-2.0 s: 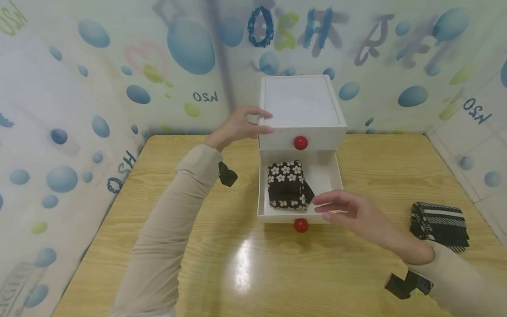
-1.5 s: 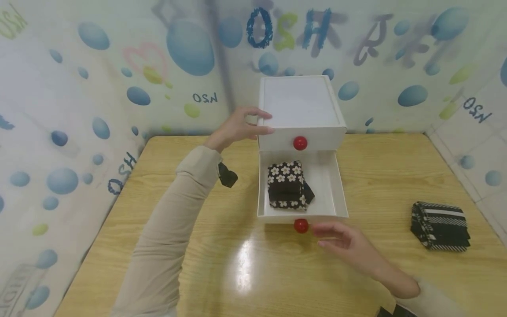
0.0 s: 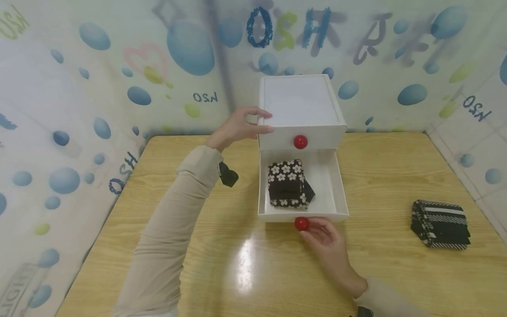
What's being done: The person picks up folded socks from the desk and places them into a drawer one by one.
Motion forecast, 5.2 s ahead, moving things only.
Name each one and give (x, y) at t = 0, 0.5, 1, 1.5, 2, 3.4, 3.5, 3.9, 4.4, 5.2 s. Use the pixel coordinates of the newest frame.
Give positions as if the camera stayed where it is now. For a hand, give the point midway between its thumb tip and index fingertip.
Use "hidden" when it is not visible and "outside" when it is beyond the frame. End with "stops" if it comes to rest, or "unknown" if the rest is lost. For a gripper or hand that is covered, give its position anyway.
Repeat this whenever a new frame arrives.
white drawer with red knob: (303, 217) (304, 210) (304, 199) (302, 189) (298, 173) (296, 160) stops
right hand: (301, 229) (302, 222) (302, 210) (300, 199) (297, 181) (296, 164) (296, 165) (293, 176) stops

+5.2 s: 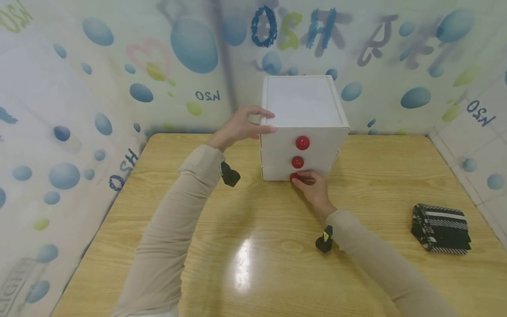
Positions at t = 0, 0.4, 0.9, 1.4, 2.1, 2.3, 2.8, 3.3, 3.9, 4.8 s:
white drawer with red knob: (295, 175) (295, 175) (295, 176) (296, 190) (298, 209) (297, 210) (298, 218) (298, 222) stops
right hand: (291, 177) (291, 178) (291, 180) (291, 194) (295, 215) (294, 217) (294, 225) (296, 230) (297, 232) (349, 210)

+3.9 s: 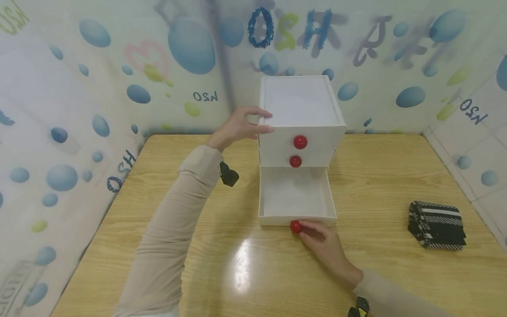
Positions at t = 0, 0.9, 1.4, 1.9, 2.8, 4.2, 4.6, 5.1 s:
right hand: (295, 230) (346, 208) (403, 191) (431, 197) (437, 207) (440, 207) (443, 209) (444, 210)

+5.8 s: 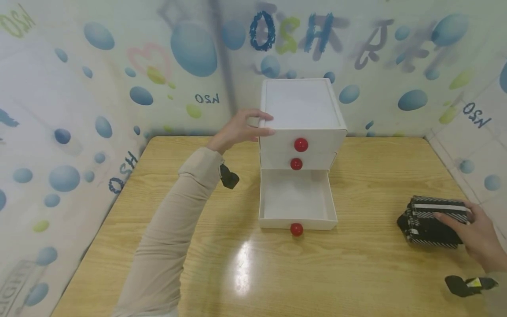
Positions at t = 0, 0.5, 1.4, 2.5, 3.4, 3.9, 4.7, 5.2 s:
folded black-and-white striped socks: (434, 222) (425, 208) (386, 190) (327, 191) (306, 193) (297, 194) stops
right hand: (448, 205) (434, 189) (388, 172) (327, 173) (307, 177) (302, 178) stops

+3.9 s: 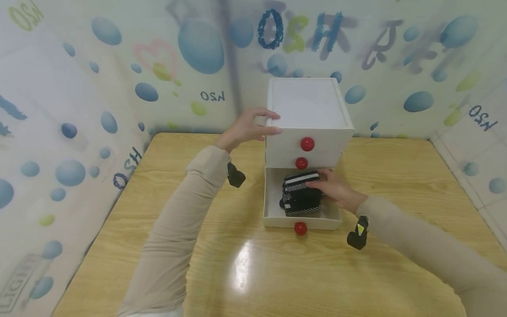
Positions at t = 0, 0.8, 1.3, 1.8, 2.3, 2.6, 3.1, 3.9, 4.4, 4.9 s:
right hand: (307, 177) (306, 180) (307, 179) (311, 179) (315, 180) (317, 191) (314, 223) (302, 234) (299, 232) (299, 230)

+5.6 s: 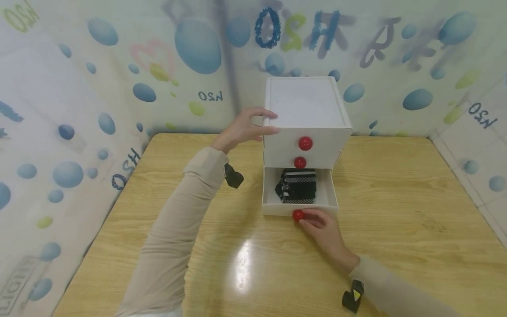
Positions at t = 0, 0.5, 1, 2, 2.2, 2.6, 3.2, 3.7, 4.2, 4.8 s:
white drawer with red knob: (299, 210) (298, 196) (298, 186) (297, 178) stops
right hand: (297, 217) (295, 202) (295, 192) (295, 182) stops

